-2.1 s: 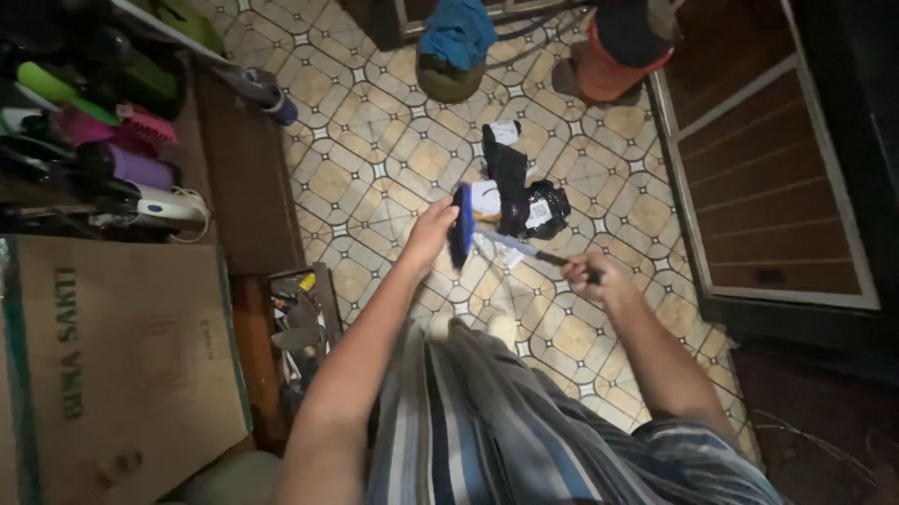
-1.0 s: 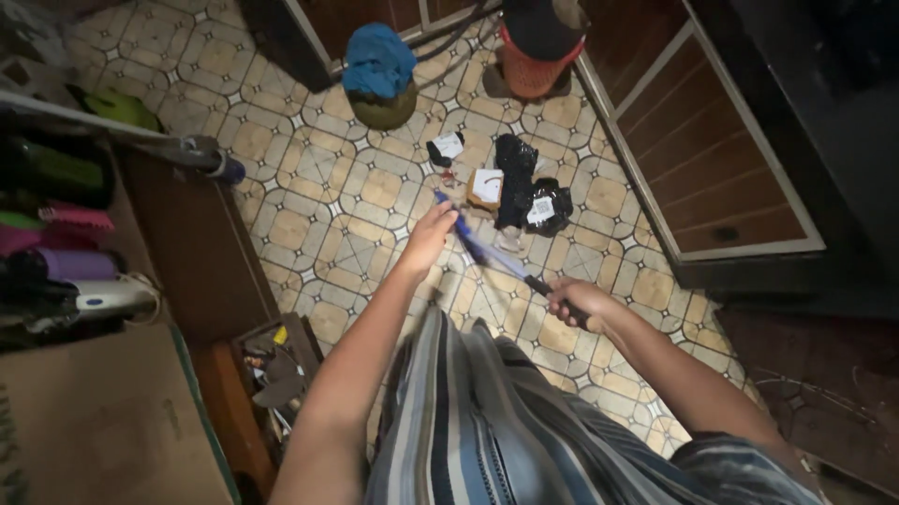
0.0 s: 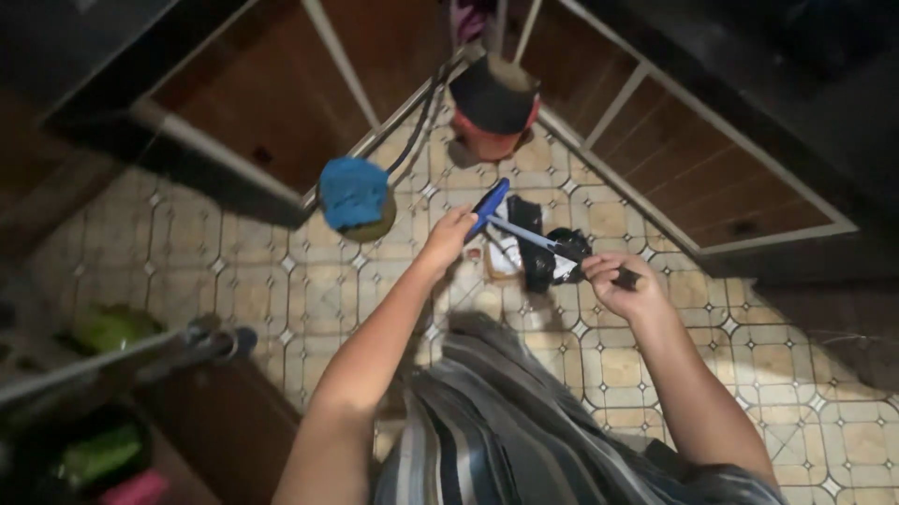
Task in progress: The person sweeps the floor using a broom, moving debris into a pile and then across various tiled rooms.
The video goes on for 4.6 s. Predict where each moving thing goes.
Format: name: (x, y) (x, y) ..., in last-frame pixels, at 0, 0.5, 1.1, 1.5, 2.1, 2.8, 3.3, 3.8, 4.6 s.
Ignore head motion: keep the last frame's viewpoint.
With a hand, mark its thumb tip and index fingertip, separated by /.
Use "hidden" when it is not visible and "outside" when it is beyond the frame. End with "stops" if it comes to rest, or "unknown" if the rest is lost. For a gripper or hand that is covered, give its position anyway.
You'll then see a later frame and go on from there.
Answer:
blue broom: (508, 227) (567, 127) (560, 59) (570, 29) (578, 66) (619, 158) (583, 228) (569, 250) (557, 262)
black long-handled dustpan: (493, 95) (493, 95) (493, 95) (507, 105) (525, 73) (503, 174) (473, 175) (472, 225) (477, 221)
left hand: (475, 215)/(474, 204) (525, 78)/(524, 74) outside outside outside (504, 76)/(499, 76) (460, 140)/(452, 137) (465, 192)/(461, 187) (474, 198)/(467, 197)
right hand: (603, 251)/(599, 254) (612, 59)/(611, 55) outside outside (639, 36)/(632, 31) (615, 187)/(618, 182) (544, 265)/(556, 262) (527, 300)/(531, 299) (514, 301)/(514, 300)

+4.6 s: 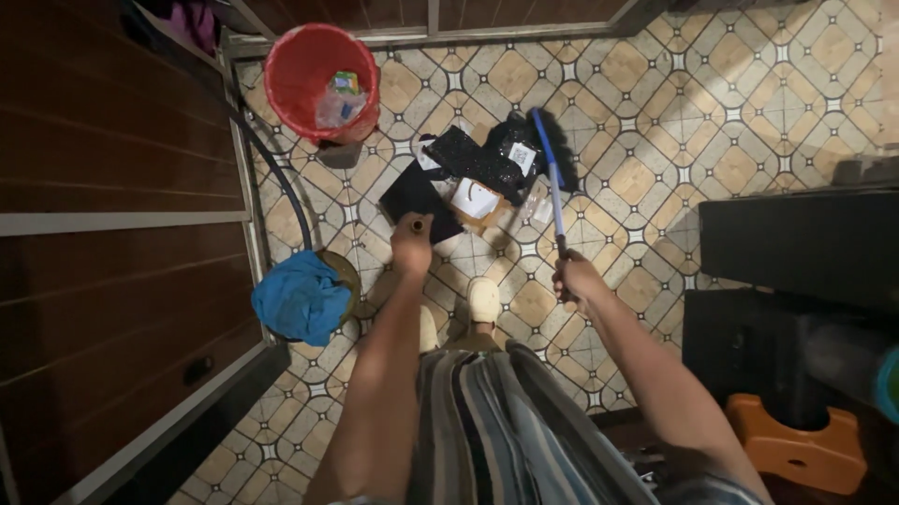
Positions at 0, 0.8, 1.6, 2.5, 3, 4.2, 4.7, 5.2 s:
blue broom: (555, 189) (520, 221) (495, 237) (362, 142) (356, 125) (396, 116) (401, 126) (400, 137)
black long-handled dustpan: (420, 202) (428, 204) (397, 207) (244, 122) (232, 107) (229, 66) (206, 38) (181, 65)
long black plastic mailer: (472, 160) (458, 173) (431, 170) (296, 67) (288, 80) (300, 59) (307, 71) (303, 81)
crumpled black bag with label: (517, 150) (482, 162) (437, 138) (279, 33) (263, 39) (306, 20) (312, 36) (301, 49)
tan packet with white label: (478, 202) (471, 220) (448, 213) (328, 116) (333, 113) (322, 102) hidden hidden
left hand: (430, 217)/(422, 222) (439, 223)/(428, 223) (392, 216)/(391, 222) (184, 90)/(187, 108) (149, 63)/(170, 93) (364, 186)/(371, 180) (361, 194)/(372, 183) (321, 206)/(325, 193)
right hand: (559, 262)/(554, 257) (594, 313)/(581, 300) (612, 363)/(592, 329) (529, 284)/(501, 245) (541, 274)/(518, 229) (545, 279)/(526, 239) (555, 289)/(536, 248) (570, 311)/(546, 270)

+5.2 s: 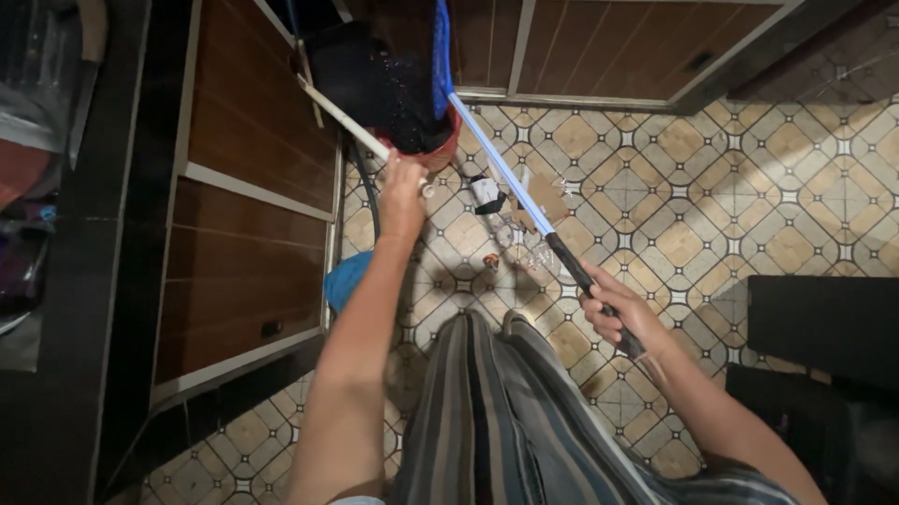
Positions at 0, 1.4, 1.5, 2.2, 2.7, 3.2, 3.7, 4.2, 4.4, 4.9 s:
blue broom: (483, 142) (441, 168) (440, 170) (574, 198) (641, 296) (585, 307) (579, 280) (587, 214) (562, 221) (550, 229)
black long-handled dustpan: (351, 77) (343, 167) (343, 168) (441, 225) (467, 266) (481, 263) (487, 253) (461, 224) (475, 221) (489, 227)
crumpled black bag with label: (419, 84) hidden hidden (426, 112) stops
small black packet with white label: (487, 194) (487, 194) (487, 194) (487, 194) (487, 194) (487, 194) (487, 194) (487, 194) (487, 194) (486, 172)
brown cardboard piece: (541, 201) (541, 201) (541, 201) (541, 201) (541, 201) (541, 201) (541, 201) (541, 201) (541, 201) (505, 207)
crinkled clear plastic wrapper: (530, 257) (530, 257) (530, 257) (530, 257) (530, 257) (530, 257) (501, 239) (475, 217) stops
left hand: (417, 184)/(423, 172) (337, 186)/(334, 189) (337, 188)/(334, 190) (430, 248)/(425, 249) (475, 287)/(471, 284) (473, 273)/(470, 276) (468, 273)/(465, 273) (459, 254)/(456, 256) (464, 249)/(461, 250) (466, 242)/(462, 241)
right hand: (595, 292)/(579, 263) (525, 265)/(511, 248) (524, 266)/(509, 248) (725, 395)/(686, 350) (692, 388)/(687, 375) (612, 392)/(614, 385) (680, 399)/(666, 377) (613, 287)/(612, 274) (590, 305)/(588, 292) (646, 337)/(636, 315)

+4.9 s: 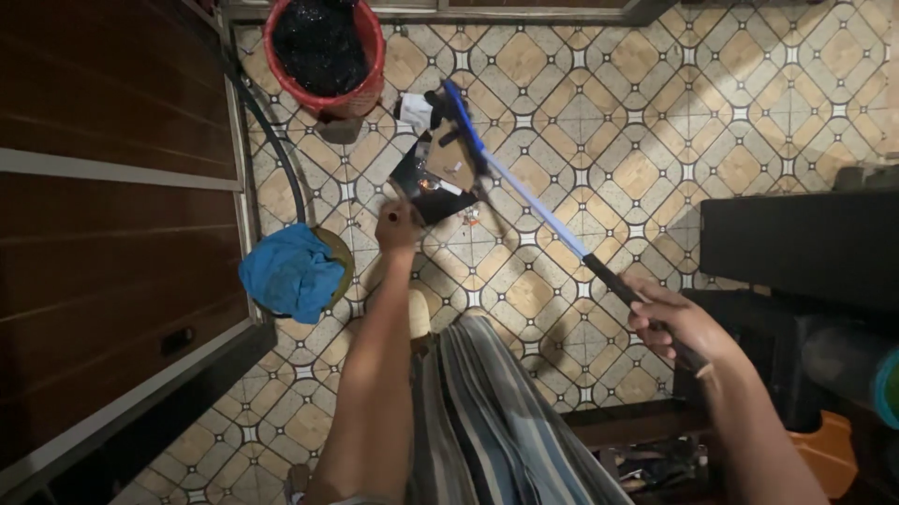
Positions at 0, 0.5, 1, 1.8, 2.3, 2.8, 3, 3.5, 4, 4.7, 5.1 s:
blue broom: (511, 182) (480, 132) (485, 187) (457, 187) (468, 215) (511, 249) (485, 201) (365, 72) (362, 63) (410, 130) (448, 179)
black long-handled dustpan: (431, 182) (418, 187) (411, 189) (407, 200) (399, 199) (391, 216) (328, 149) (233, 33) outside outside (154, 7)
small black packet with white label: (420, 111) (411, 105) (407, 154) (404, 176) (397, 163) (388, 136) (346, 60) (327, 4) (330, 4) (330, 2) (345, 20)
brown cardboard piece: (449, 157) (438, 152) (419, 194) (427, 202) (417, 201) (410, 180) (362, 128) (262, 30) (277, 20) (270, 29) (273, 38)
crinkled clear plastic wrapper: (428, 175) (428, 175) (428, 175) (399, 198) (386, 196) (377, 182) (325, 115) (266, 8) (300, 15) outside (326, 46)
left hand: (406, 204)/(400, 203) (388, 209)/(385, 210) (379, 206)/(375, 205) (365, 218)/(363, 222) (368, 230)/(358, 227) (273, 169)/(277, 175) (201, 92)/(213, 102) (271, 91)/(267, 71) (290, 134)/(300, 108) (284, 158)/(298, 140) (265, 166)/(261, 160)
right hand: (638, 309)/(620, 280) (530, 206)/(521, 191) (637, 262)/(621, 235) (539, 248)/(525, 221) (585, 300)/(569, 265) (749, 369)/(713, 296) (733, 334)/(687, 265) (545, 189)/(519, 177) (564, 199)/(537, 178) (610, 269)/(566, 233) (663, 320)/(613, 281)

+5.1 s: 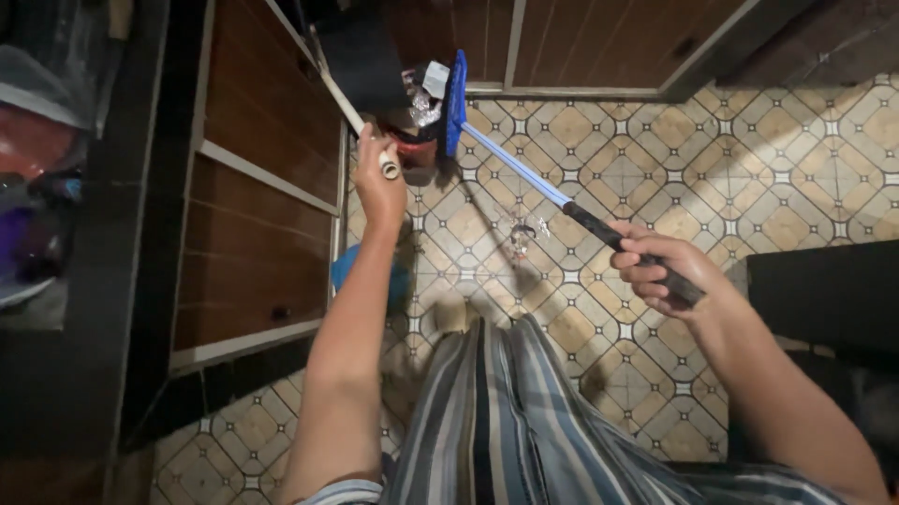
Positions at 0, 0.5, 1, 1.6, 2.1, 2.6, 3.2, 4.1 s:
blue broom: (499, 151) (593, 219) (614, 226) (526, 241) (526, 193) (532, 246) (488, 282) (459, 247)
black long-handled dustpan: (360, 59) (460, 186) (467, 233) (472, 224) (473, 229) (462, 229) (437, 222) (431, 219)
left hand: (392, 146)/(391, 143) (452, 238)/(447, 236) (476, 261)/(473, 260) (474, 239)/(470, 241) (453, 243)/(453, 243) (435, 239)/(433, 238) (428, 269)/(432, 259) (423, 244)/(421, 243)
right hand: (636, 245)/(606, 226) (723, 305)/(693, 286) (638, 294)/(638, 282) (625, 310)/(609, 299) (561, 276)/(559, 259) (624, 333)/(611, 321) (485, 353)/(490, 346) (487, 331)/(492, 316)

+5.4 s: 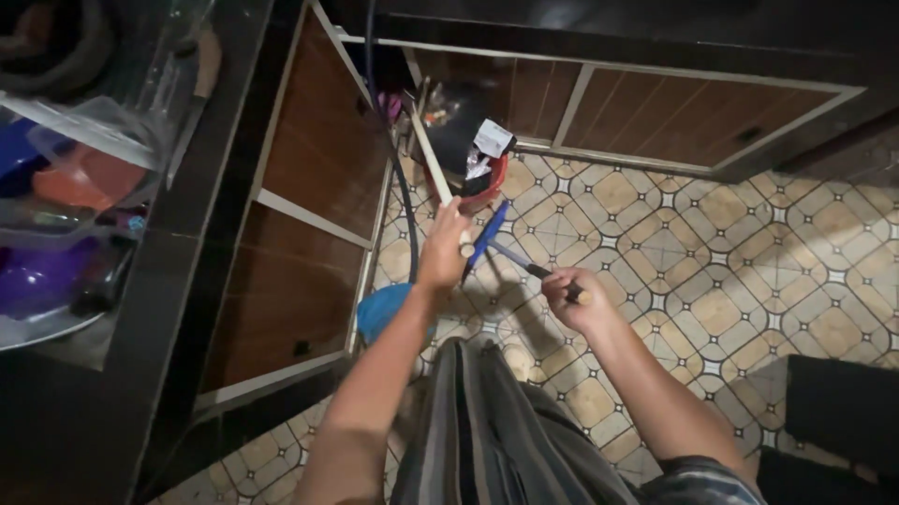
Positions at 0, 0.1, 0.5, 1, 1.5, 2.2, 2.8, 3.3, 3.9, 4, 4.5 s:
blue broom: (503, 251) (506, 250) (524, 249) (503, 274) (458, 304) (434, 215) (445, 238) (424, 206) (464, 273) (472, 288) (460, 304)
black long-handled dustpan: (449, 123) (450, 118) (447, 141) (436, 125) (386, 213) (368, 270) (366, 280) (360, 289) (357, 302) (358, 308) (366, 340)
left hand: (465, 237)/(468, 223) (465, 244)/(473, 235) (466, 259)/(476, 254) (451, 258)/(456, 248) (397, 300)/(392, 296) (401, 348)/(398, 347) (406, 357)/(402, 357) (405, 367)/(399, 368) (399, 374)/(393, 372) (398, 378)/(391, 376) (395, 416)/(389, 413)
right hand: (557, 271)/(562, 276) (557, 271)/(563, 277) (569, 281)/(574, 287) (574, 315)/(575, 321) (550, 340)/(536, 334) (500, 254)/(507, 260) (519, 276)/(518, 280) (476, 257)/(476, 259) (550, 313)/(554, 317) (565, 319)/(565, 322) (534, 347)/(536, 352)

